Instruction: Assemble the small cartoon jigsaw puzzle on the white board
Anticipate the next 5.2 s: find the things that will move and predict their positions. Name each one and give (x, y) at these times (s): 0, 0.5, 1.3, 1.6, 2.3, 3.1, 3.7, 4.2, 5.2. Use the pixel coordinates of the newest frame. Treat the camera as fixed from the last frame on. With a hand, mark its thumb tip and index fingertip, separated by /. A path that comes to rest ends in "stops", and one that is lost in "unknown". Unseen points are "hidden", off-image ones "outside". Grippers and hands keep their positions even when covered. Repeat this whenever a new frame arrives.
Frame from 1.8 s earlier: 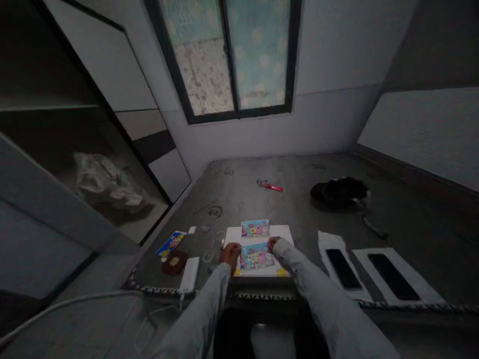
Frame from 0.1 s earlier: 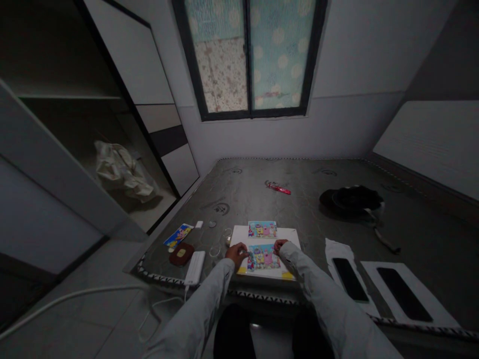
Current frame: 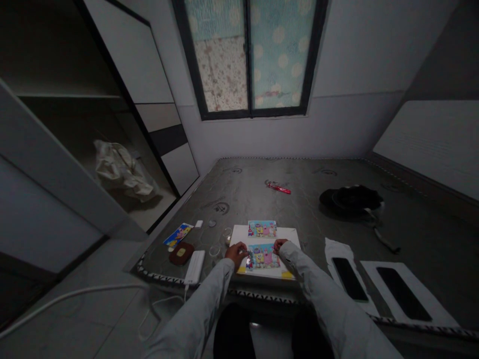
left hand: (247, 254)/(245, 251) (245, 250)/(246, 249) (242, 250)/(245, 247) (242, 249)/(243, 246) (240, 247)/(241, 246) (240, 248)/(243, 245) (239, 247)/(243, 244) (241, 246)/(242, 247) (240, 246)/(242, 241)

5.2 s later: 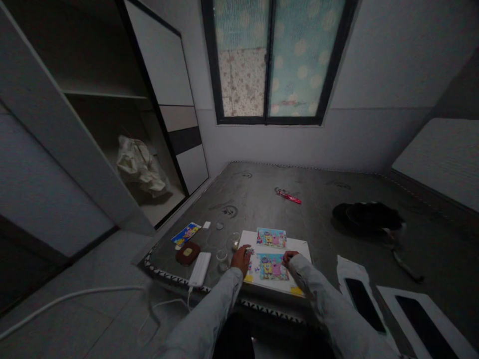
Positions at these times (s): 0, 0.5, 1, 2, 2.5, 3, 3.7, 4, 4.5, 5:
left hand: (249, 253)/(251, 248) (247, 253)/(249, 254) (248, 255)/(250, 253) (249, 252)/(251, 244) (243, 255)/(249, 246) (253, 260)/(256, 255) (252, 255)/(254, 251) (259, 254)/(261, 251) stops

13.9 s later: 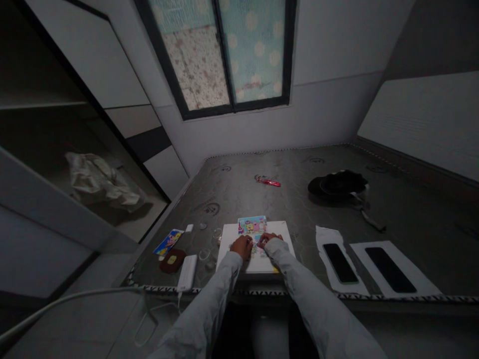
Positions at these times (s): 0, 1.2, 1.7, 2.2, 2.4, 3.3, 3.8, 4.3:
small cartoon jigsaw puzzle: (256, 245) (256, 248) (248, 252) (247, 251) (248, 250) (250, 251) stops
left hand: (251, 244)/(252, 241) (251, 245)/(252, 243) (264, 277)/(272, 271) (267, 272)/(270, 263) (255, 265)/(255, 259) (241, 258)/(240, 255) (248, 259)/(242, 254) (247, 259)/(242, 254)

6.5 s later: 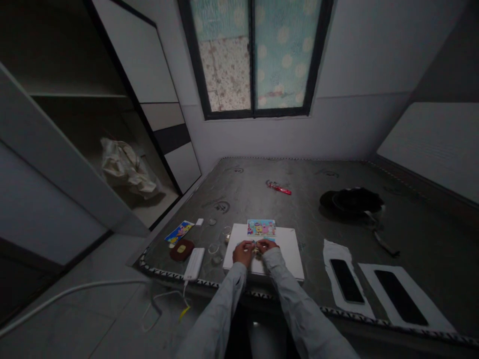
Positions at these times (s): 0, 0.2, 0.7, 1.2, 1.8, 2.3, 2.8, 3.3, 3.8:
small cartoon jigsaw puzzle: (256, 249) (256, 250) (255, 247) (256, 247) (256, 250) (265, 251) stops
left hand: (252, 246)/(253, 245) (250, 247)/(250, 246) (251, 251)/(253, 251) (254, 249)/(256, 247) (250, 253)/(252, 243) (261, 259)/(264, 253) (258, 258)/(259, 251) (258, 256)/(259, 252) (254, 255)/(259, 252)
right hand: (254, 242)/(256, 244) (257, 242)/(259, 245) (259, 252)/(259, 251) unknown

